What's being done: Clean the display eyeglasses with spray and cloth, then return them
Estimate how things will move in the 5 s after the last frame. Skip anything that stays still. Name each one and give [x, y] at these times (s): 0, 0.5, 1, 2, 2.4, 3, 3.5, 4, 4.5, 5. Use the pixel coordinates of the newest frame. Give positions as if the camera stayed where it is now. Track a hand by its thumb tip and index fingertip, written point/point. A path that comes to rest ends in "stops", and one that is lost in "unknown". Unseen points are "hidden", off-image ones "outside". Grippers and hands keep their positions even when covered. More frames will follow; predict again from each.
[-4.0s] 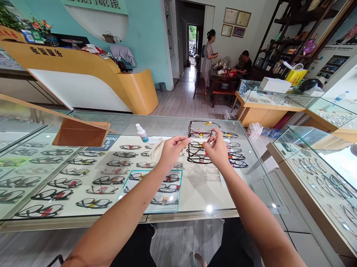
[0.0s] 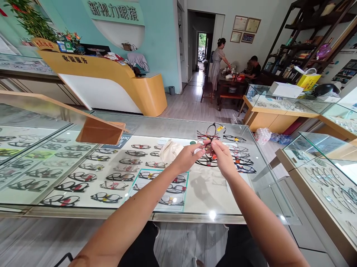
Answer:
dark round-framed eyeglasses with yellow tag: [211, 139] [212, 140] [213, 140] [212, 140] [211, 141] [206, 143] [202, 147] [200, 151] [201, 152] [198, 155]
small white spray bottle with blue label: [198, 151] [168, 132] [152, 134] stops
off-white cleaning cloth: [170, 151] [170, 151] [170, 151] [174, 152] [171, 153] [196, 141] [203, 139] [200, 143] [209, 145] [209, 147]
left hand: [205, 150]/[205, 154] [177, 133]/[173, 132] [159, 138]/[156, 132] [172, 144]/[171, 140] [171, 146]/[168, 144] [186, 134]/[179, 137] [194, 136]/[195, 142] [201, 140]/[195, 141] [202, 144]/[200, 147] [198, 139]/[196, 146]
right hand: [212, 141]/[203, 144] [214, 141]/[205, 143] [213, 141]/[205, 143] [213, 141]/[205, 144] [212, 142]/[204, 144] [207, 145]/[199, 149] [202, 148]/[194, 153] [199, 152]/[191, 159] [200, 151]/[193, 160] [198, 155]/[190, 163]

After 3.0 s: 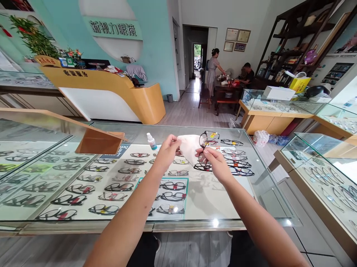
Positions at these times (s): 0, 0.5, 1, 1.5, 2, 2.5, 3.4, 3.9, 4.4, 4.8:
dark round-framed eyeglasses with yellow tag: [203, 148] [199, 152] [197, 157] [198, 157] [196, 160] [198, 158] stops
off-white cleaning cloth: [189, 147] [196, 145] [193, 149] [202, 150] [201, 152] [198, 149] [196, 149] [199, 148] stops
left hand: [183, 140]/[177, 143] [191, 142]/[192, 147] [198, 145]/[192, 147] [198, 149]/[197, 152] [194, 144]/[193, 152] [200, 152]/[197, 149] [198, 148]/[194, 146] [198, 148]/[198, 152] [198, 152]/[195, 152] [193, 145]/[194, 154]
right hand: [203, 150]/[196, 154] [198, 153]/[192, 159] [196, 158]/[189, 165] [197, 156]/[191, 165] [195, 160]/[187, 168] [198, 157]/[193, 166] [200, 156]/[195, 164] [200, 156]/[195, 162] [196, 160]/[191, 167] [199, 158]/[193, 165]

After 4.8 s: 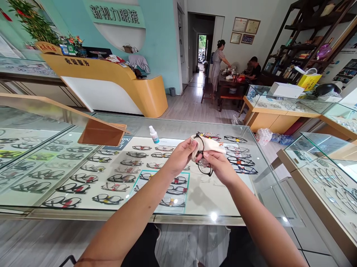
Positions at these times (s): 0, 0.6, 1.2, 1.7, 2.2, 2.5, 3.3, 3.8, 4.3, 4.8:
dark round-framed eyeglasses with yellow tag: [202, 154] [198, 156] [199, 158] [198, 158] [198, 158] [201, 154] [202, 153] [202, 153] [204, 151] [222, 142]
off-white cleaning cloth: [208, 145] [204, 149] [203, 150] [203, 151] [204, 151] [205, 147] [207, 145] [206, 145] [202, 145] [202, 154]
left hand: [198, 140]/[197, 150] [198, 140]/[195, 149] [198, 140]/[196, 149] [197, 140]/[197, 149] [196, 138]/[196, 149] [202, 146]/[200, 145] [201, 144]/[200, 146] [201, 147]/[201, 148] [192, 135]/[198, 142] [199, 140]/[203, 148]
right hand: [203, 154]/[197, 160] [197, 156]/[192, 164] [199, 157]/[194, 163] [198, 157]/[193, 164] [197, 156]/[193, 161] [200, 154]/[195, 160] [201, 153]/[195, 160] [202, 153]/[197, 160] [206, 150]/[199, 157] [226, 142]/[217, 145]

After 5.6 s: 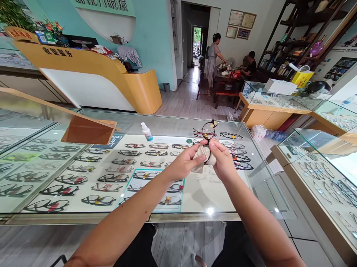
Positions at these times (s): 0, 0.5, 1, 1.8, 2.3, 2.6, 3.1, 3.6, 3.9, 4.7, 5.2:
off-white cleaning cloth: [203, 156] [205, 159] [199, 163] [206, 161] [201, 162] [200, 161] [206, 160] [206, 159] [200, 163] [202, 161] [206, 158]
left hand: [208, 156]/[210, 145] [204, 149]/[209, 148] [201, 143]/[205, 145] [203, 148]/[208, 144] [202, 146]/[206, 145] [205, 149]/[206, 143] [207, 152]/[208, 144] [206, 151]/[208, 144] [201, 144]/[205, 146] [205, 151]/[207, 144] [205, 151]/[208, 145]

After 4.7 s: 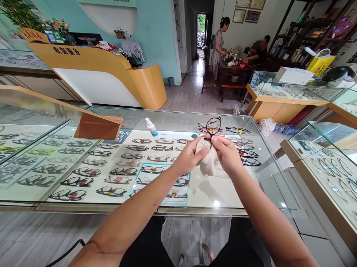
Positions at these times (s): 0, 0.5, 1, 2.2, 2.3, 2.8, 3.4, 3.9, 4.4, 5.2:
dark round-framed eyeglasses with yellow tag: [211, 136] [212, 135] [212, 134] [216, 134] [219, 134] [215, 140] [207, 140] [213, 78] [218, 59] [217, 60]
off-white cleaning cloth: [207, 157] [212, 153] [212, 152] [198, 148] [199, 140] hidden hidden hidden hidden hidden
left hand: [210, 146]/[213, 139] [210, 146]/[214, 140] [209, 145]/[212, 146] [200, 134]/[202, 145] [192, 129]/[196, 138] [186, 134]/[182, 126] [204, 143]/[196, 124] [207, 89]/[176, 64] [214, 74]/[179, 44] [212, 75]/[178, 39]
right hand: [213, 138]/[210, 141] [214, 137]/[210, 141] [213, 137]/[209, 140] [218, 134]/[215, 136] [221, 133]/[218, 135] [218, 136]/[217, 144] [222, 136]/[210, 141] [219, 97]/[238, 82] [231, 73]/[255, 48] [231, 77]/[248, 54]

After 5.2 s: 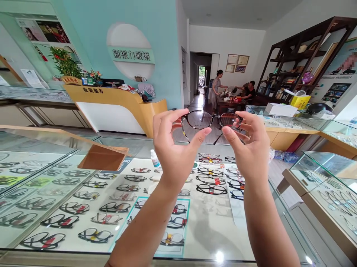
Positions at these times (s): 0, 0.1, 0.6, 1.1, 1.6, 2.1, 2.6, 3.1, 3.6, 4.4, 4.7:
dark round-framed eyeglasses with yellow tag: [214, 119] [214, 120] [217, 118] [216, 118] [215, 119] [217, 118] [215, 119] [212, 118] [212, 155] [207, 167] [204, 166]
left hand: [211, 129]/[189, 111] [211, 129]/[189, 111] [210, 126]/[189, 108] [209, 125]/[189, 112] [209, 125]/[187, 111] [209, 126]/[191, 112] [209, 125]/[189, 112] [207, 127]/[183, 110] [204, 162]/[185, 147] [202, 175]/[188, 164] [199, 171]/[188, 160]
right hand: [224, 129]/[235, 114] [224, 129]/[235, 114] [224, 128]/[240, 114] [223, 127]/[243, 113] [223, 128]/[242, 118] [224, 127]/[247, 115] [222, 127]/[243, 117] [232, 127]/[242, 118] [240, 155]/[235, 152] [223, 166]/[219, 165] [223, 168]/[219, 165]

